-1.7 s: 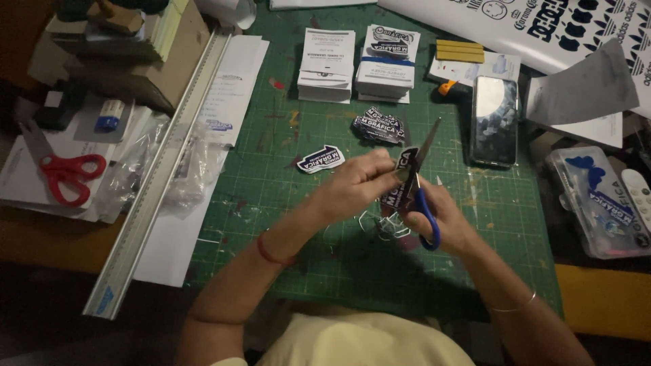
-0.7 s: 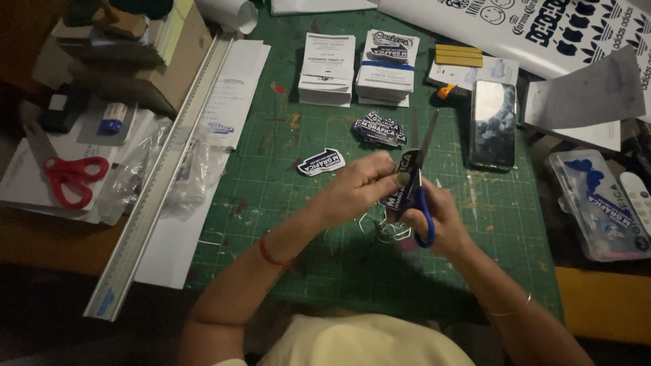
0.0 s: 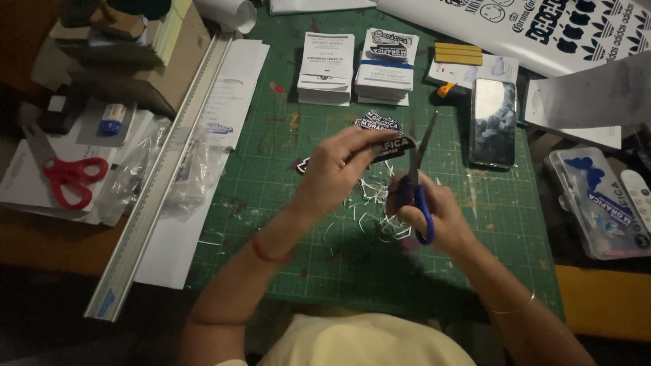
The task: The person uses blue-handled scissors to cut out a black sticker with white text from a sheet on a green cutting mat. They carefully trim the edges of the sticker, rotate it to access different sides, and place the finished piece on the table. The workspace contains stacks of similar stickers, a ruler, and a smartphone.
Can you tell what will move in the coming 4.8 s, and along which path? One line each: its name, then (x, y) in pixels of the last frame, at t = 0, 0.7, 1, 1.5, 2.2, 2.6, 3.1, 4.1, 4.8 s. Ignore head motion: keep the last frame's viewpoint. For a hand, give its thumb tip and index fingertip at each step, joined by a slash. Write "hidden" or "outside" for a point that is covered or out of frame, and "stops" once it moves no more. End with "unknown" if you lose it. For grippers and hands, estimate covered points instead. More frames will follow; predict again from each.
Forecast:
left hand: (375, 154)/(393, 137) (372, 156)/(395, 138) (374, 156)/(395, 137) (374, 158)/(396, 138) (363, 155)/(386, 143) (361, 154)/(383, 143) (375, 156)/(379, 115) (395, 156)/(380, 181) (395, 157)/(382, 178)
right hand: (392, 214)/(389, 198) (392, 217)/(386, 196) (393, 216)/(386, 195) (395, 211)/(386, 193) (396, 219)/(390, 206) (395, 224)/(391, 209) (400, 209)/(399, 197) (386, 229)/(382, 205) (389, 230)/(386, 214)

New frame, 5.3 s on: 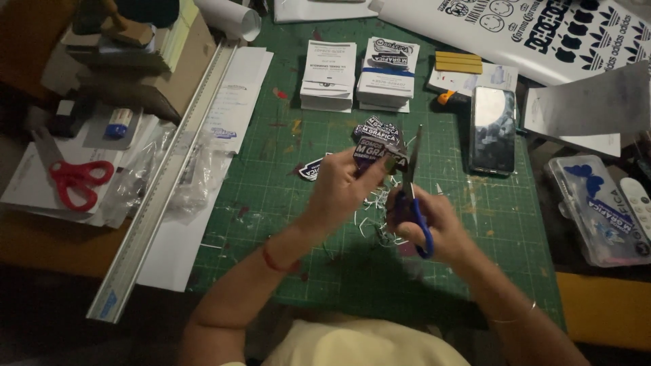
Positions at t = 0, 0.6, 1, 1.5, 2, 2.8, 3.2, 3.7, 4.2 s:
black sticker with white text: (379, 156) (378, 156) (377, 150) (378, 141) (384, 149) (386, 151) (389, 156) (392, 157) (393, 161)
left hand: (394, 161)/(387, 180) (387, 166)/(377, 185) (384, 164)/(374, 181) (376, 154)/(382, 165) (381, 159)/(377, 168) (380, 160)/(376, 172) (384, 163)/(383, 171) (387, 166)/(381, 178) (392, 172)/(382, 184)

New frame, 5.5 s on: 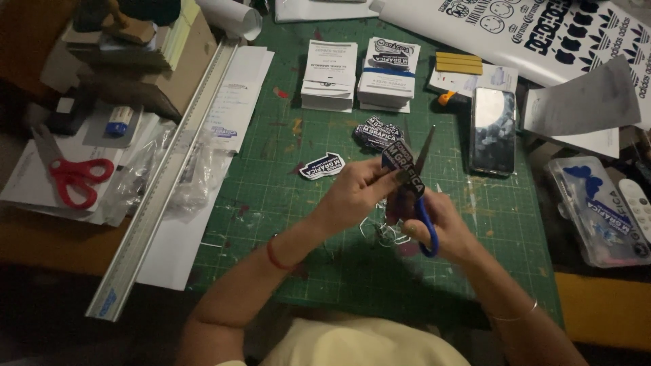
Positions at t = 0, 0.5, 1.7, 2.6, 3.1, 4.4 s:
black sticker with white text: (404, 168) (399, 172) (406, 172) (395, 181) (398, 189) (392, 198)
left hand: (400, 172)/(399, 196) (397, 180)/(381, 201) (402, 183)/(393, 215) (395, 185)/(386, 204) (397, 196)/(391, 213) (389, 206)/(382, 219)
right hand: (392, 227)/(395, 219) (397, 240)/(395, 224) (398, 230)/(398, 222) (396, 236)/(394, 223) (394, 235)/(393, 226) (398, 240)/(394, 231)

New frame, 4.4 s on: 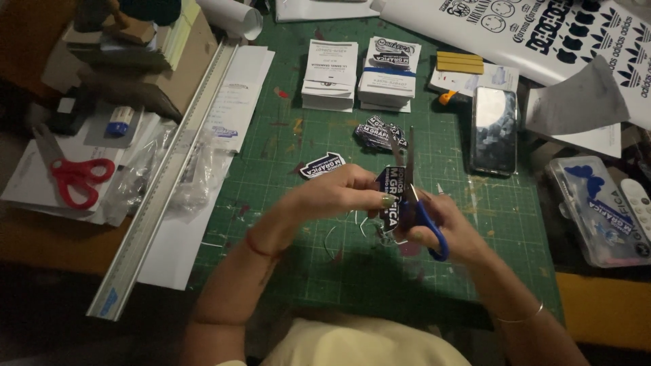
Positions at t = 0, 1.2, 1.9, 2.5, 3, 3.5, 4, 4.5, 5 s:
blue-handled scissors: (413, 196) (481, 162) (501, 118) (500, 119) (545, 124) (522, 133) (547, 114) (538, 120) (564, 129)
black sticker with white text: (392, 197) (371, 122) (380, 133) stops
black sticker with white text and white border: (321, 166) (321, 166) (325, 165) (328, 164) (338, 156) (348, 150) (342, 147) (356, 147) (357, 149)
left hand: (389, 205)/(382, 219) (379, 133)/(370, 104) (381, 115)/(373, 114) (327, 169)/(313, 148) (331, 170)/(328, 150) (333, 165)/(328, 141) (327, 163)/(324, 141) (330, 164)/(331, 139) (331, 165)/(332, 141)
right hand: (398, 240)/(394, 231) (462, 175)/(450, 168) (474, 136)/(528, 111) (470, 129)/(520, 113) (520, 123)/(538, 107) (489, 151)/(507, 115) (516, 127)/(534, 97) (509, 140)/(517, 108) (532, 143)/(536, 118)

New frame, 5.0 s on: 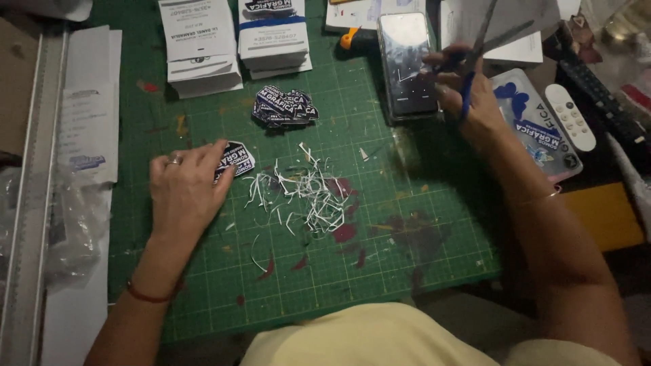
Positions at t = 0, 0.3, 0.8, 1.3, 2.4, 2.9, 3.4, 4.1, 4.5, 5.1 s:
blue-handled scissors: (472, 61) (475, 70) (507, 53) (482, 38) (312, 178) (305, 187) (302, 191) (298, 195) stops
black sticker with white text and white border: (232, 160) (232, 162) (232, 160) (229, 153) (262, 161) (260, 170) (259, 174) (256, 181) (256, 183) (256, 186)
left hand: (231, 168)/(221, 139) (232, 169)/(222, 143) (234, 164)/(227, 141) (233, 160)/(222, 151) (255, 163)/(260, 149) (267, 170)/(271, 171) (272, 177)/(274, 181) (270, 187)/(271, 193) (272, 188)/(278, 191) (274, 194)/(277, 200)
right hand: (440, 89)/(442, 52) (443, 99)/(445, 66) (465, 84)/(463, 41) (455, 39)/(440, 15) (303, 216)/(308, 188) (297, 232)/(299, 205) (293, 236)/(298, 214) (292, 241)/(299, 224) (298, 242)/(303, 222) (295, 248)/(301, 225)

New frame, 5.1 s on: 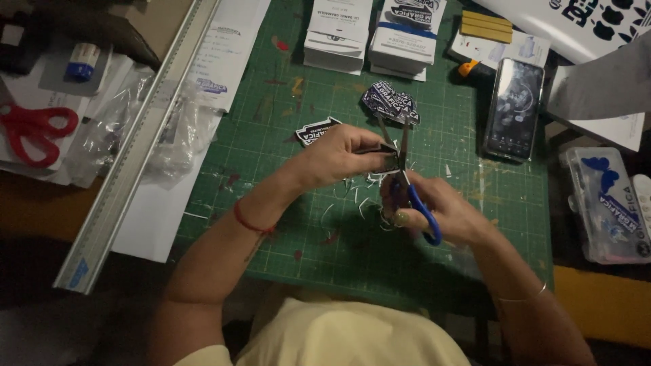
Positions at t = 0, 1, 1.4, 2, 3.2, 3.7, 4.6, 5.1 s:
blue-handled scissors: (404, 178) (429, 160) (410, 167) (407, 172) (408, 170) (423, 163) (403, 177) (405, 176)
black sticker with white text and white border: (376, 151) (401, 136) (380, 136) (379, 139) (379, 148) (387, 163) (399, 107) (405, 126)
left hand: (392, 164)/(393, 170) (405, 185)/(413, 131) (398, 141)/(400, 147) (389, 149)/(374, 167) (388, 163)/(379, 175) (389, 184)/(369, 194) (376, 128)/(382, 123) (385, 141)/(384, 141)
right hand: (389, 218)/(387, 204) (399, 188)/(399, 175) (383, 207)/(385, 189) (392, 211)/(388, 200) (390, 210)/(388, 200) (402, 193)/(401, 185) (375, 216)/(381, 198) (380, 213)/(385, 198)

